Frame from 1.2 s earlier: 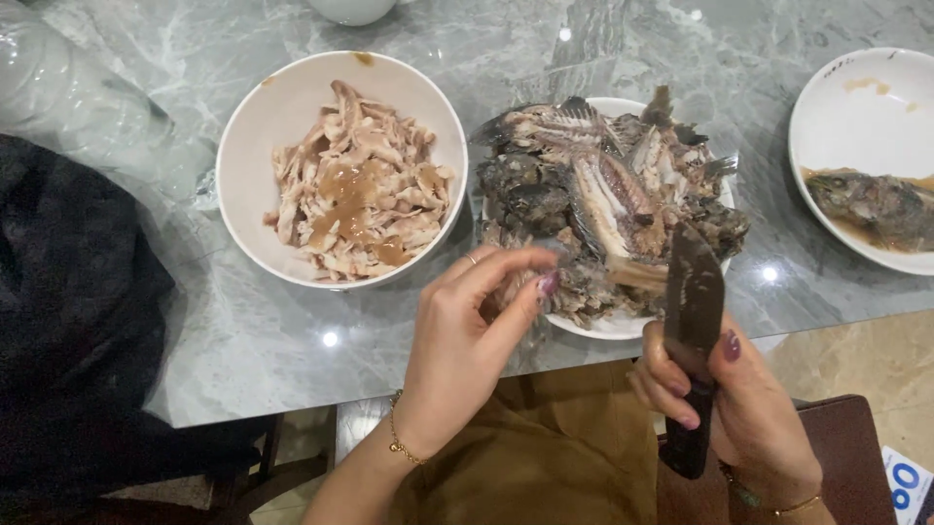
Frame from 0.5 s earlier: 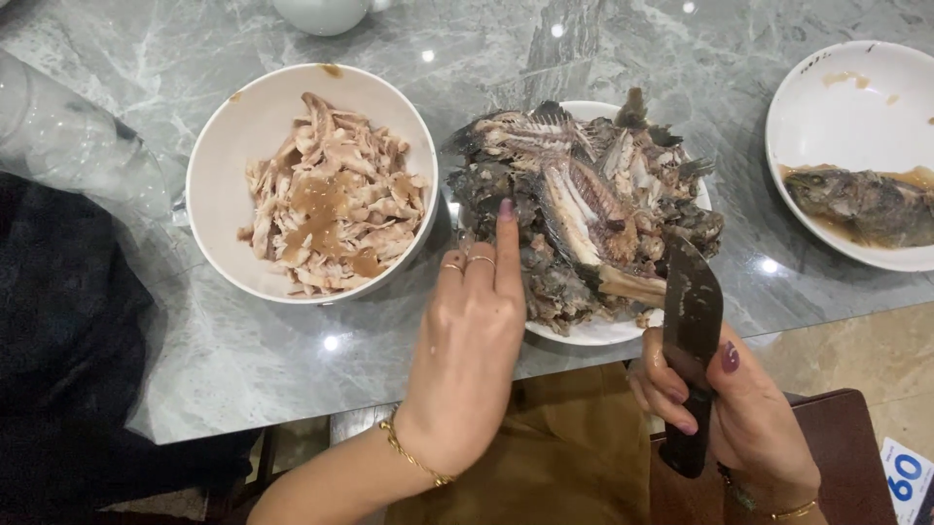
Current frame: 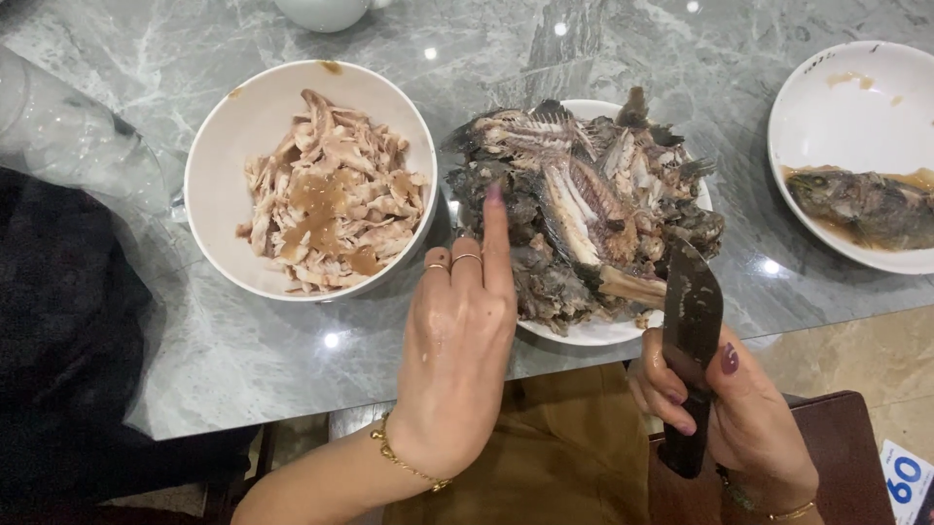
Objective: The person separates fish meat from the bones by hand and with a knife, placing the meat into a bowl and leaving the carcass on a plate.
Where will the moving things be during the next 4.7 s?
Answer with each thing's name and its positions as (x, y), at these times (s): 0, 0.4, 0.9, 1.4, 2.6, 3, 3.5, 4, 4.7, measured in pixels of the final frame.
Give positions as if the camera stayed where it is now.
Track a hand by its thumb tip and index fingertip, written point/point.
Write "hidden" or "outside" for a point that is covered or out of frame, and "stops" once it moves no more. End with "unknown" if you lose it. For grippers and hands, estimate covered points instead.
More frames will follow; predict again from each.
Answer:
black-handled kitchen knife: (689, 354) (621, 340) (580, 394) (592, 400) (571, 380) (569, 379) (571, 374) (569, 380) (560, 365)
small piece of fish with skin: (513, 343) (519, 367) (518, 337) (486, 393) (471, 404) (470, 404) (471, 401) stops
left hand: (453, 300)/(483, 198) (534, 350)/(550, 330) (522, 338)/(542, 318) (490, 413)/(521, 387) (482, 390)/(511, 361) (483, 386)/(511, 364) (490, 379)/(512, 363) (487, 384)/(513, 359) (492, 372)/(505, 363)
right hand: (723, 335)/(640, 303) (625, 372)/(623, 300) (571, 428)/(565, 311) (593, 421)/(555, 334) (558, 411)/(522, 346) (573, 411)/(534, 347) (579, 404)/(545, 344) (569, 402)/(527, 344) (567, 391)/(533, 335)

